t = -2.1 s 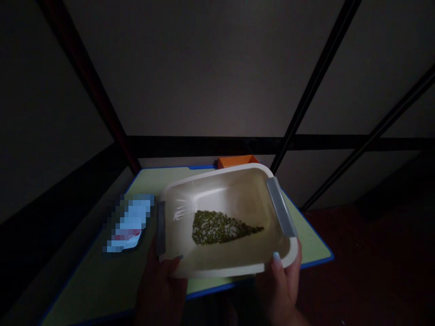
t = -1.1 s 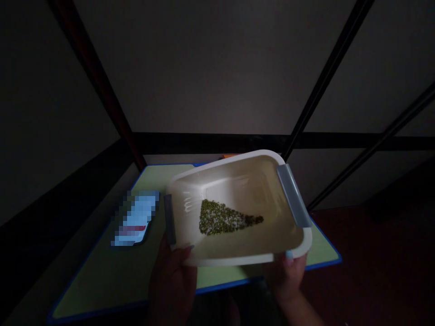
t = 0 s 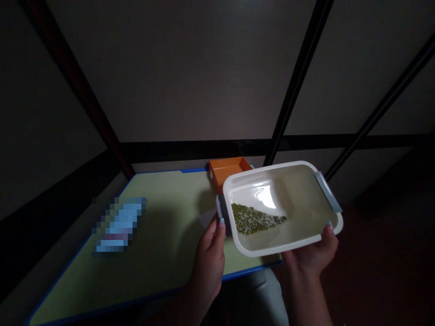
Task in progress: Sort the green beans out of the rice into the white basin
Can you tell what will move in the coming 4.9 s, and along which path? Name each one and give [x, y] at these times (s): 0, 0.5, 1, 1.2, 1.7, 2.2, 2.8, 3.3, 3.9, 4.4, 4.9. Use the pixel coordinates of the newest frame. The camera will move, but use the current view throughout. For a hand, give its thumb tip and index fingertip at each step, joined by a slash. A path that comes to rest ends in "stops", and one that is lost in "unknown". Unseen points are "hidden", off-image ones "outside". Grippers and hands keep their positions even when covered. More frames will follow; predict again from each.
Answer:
white plastic basin with grey handles: [280, 208] [269, 203] [291, 203] [294, 203] [282, 202] [278, 202] [280, 203] [273, 202] [244, 195] [223, 195] [216, 197]
white plastic scraper card: [208, 218] [208, 218] [225, 216] [220, 217] [185, 235] [185, 239] [185, 239] [168, 239] [126, 253] stops
smartphone with lit screen: [121, 225] [121, 225] [121, 225] [121, 225] [121, 225] [122, 226] [125, 210] stops
pile of green beans and rice: [253, 219] [251, 218] [266, 219] [269, 218] [259, 218] [254, 222] [256, 221] [254, 220] [236, 215] [222, 214] [219, 211]
left hand: [223, 220]/[226, 213] [220, 215]/[220, 201] [221, 225]/[221, 209] [223, 236]/[227, 221] [169, 245]/[175, 226] [121, 244]/[94, 232] [159, 224]/[147, 208] [170, 248]/[178, 232] [201, 248]/[183, 217] [204, 233]/[175, 202] [197, 230]/[174, 205]
right hand: [323, 222]/[316, 202] [306, 221]/[299, 206] [331, 222]/[318, 207] [334, 221]/[323, 204] [321, 218]/[312, 204] [315, 217]/[304, 205] [316, 219]/[308, 207] [313, 217]/[309, 204] [277, 208]/[286, 198] [240, 219]/[267, 205] [220, 228]/[255, 208]

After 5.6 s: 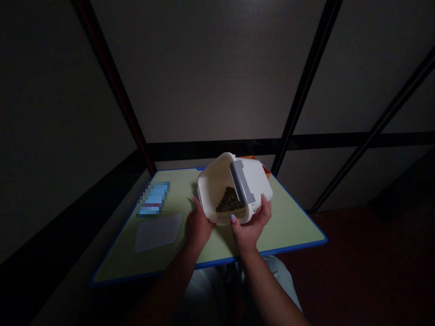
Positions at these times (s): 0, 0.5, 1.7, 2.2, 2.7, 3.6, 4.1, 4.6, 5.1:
white plastic basin with grey handles: [233, 188] [231, 185] [227, 176] [225, 176] [225, 176] [225, 176] [225, 173] [225, 172] [221, 172]
pile of green beans and rice: [229, 201] [229, 199] [221, 196] [219, 196] stops
left hand: [214, 214]/[206, 205] [217, 214]/[209, 203] [216, 205]/[208, 198] stops
right hand: [232, 215]/[262, 197] [228, 213]/[261, 188] [221, 204]/[248, 177] [219, 204]/[247, 177] [217, 208]/[247, 179] [218, 207]/[246, 178] [220, 204]/[246, 174] stops

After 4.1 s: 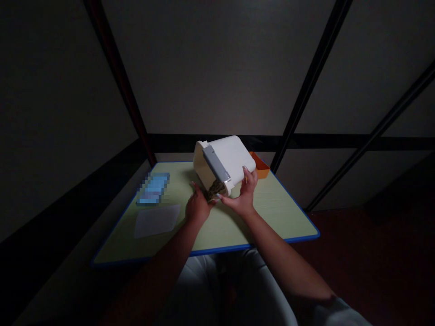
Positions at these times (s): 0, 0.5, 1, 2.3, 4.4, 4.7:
white plastic basin with grey handles: [224, 167] [224, 165] [220, 166] [219, 164] stops
pile of green beans and rice: [216, 188] [215, 189] [214, 190] [211, 192] stops
right hand: [217, 196]/[244, 169] [219, 193]/[244, 167] [217, 196]/[242, 168] [217, 195]/[238, 166] [215, 195]/[229, 167] [218, 195]/[233, 166]

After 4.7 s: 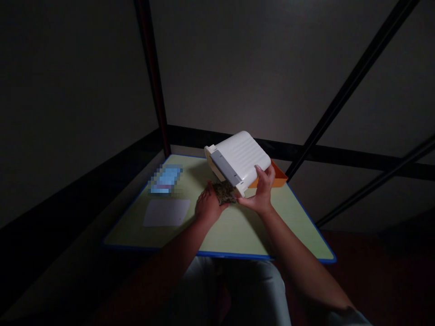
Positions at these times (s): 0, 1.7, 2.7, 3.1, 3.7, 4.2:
white plastic basin with grey handles: [237, 162] [244, 164] [248, 163] [249, 163] [249, 164] [260, 162]
right hand: [233, 196]/[255, 168] [238, 200]/[262, 173] [244, 197]/[275, 169] [241, 201]/[271, 175] [241, 201]/[272, 174] [260, 194]/[300, 171]

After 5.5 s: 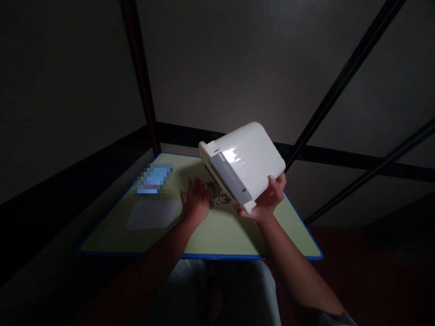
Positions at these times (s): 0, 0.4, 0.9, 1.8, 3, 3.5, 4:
white plastic basin with grey handles: [243, 166] [252, 162] [260, 157] [267, 157] [220, 196] [268, 162] [267, 174]
left hand: [213, 191]/[206, 182] [217, 174]/[213, 169] [216, 168]/[216, 167] [214, 170]/[216, 168] unknown
right hand: [233, 209]/[269, 181] [250, 198]/[294, 176] [277, 186]/[298, 173] [286, 185]/[286, 162] [246, 198]/[265, 175] [295, 192]/[287, 174] [303, 201]/[292, 183]

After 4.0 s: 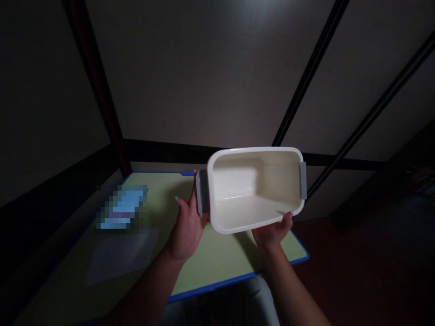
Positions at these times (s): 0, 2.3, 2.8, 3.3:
white plastic basin with grey handles: [253, 189] [210, 325] [211, 317] [212, 310]
left hand: [178, 195]/[205, 176] [167, 320]/[167, 302] unknown
right hand: [289, 211]/[275, 193] outside/[228, 315] unknown

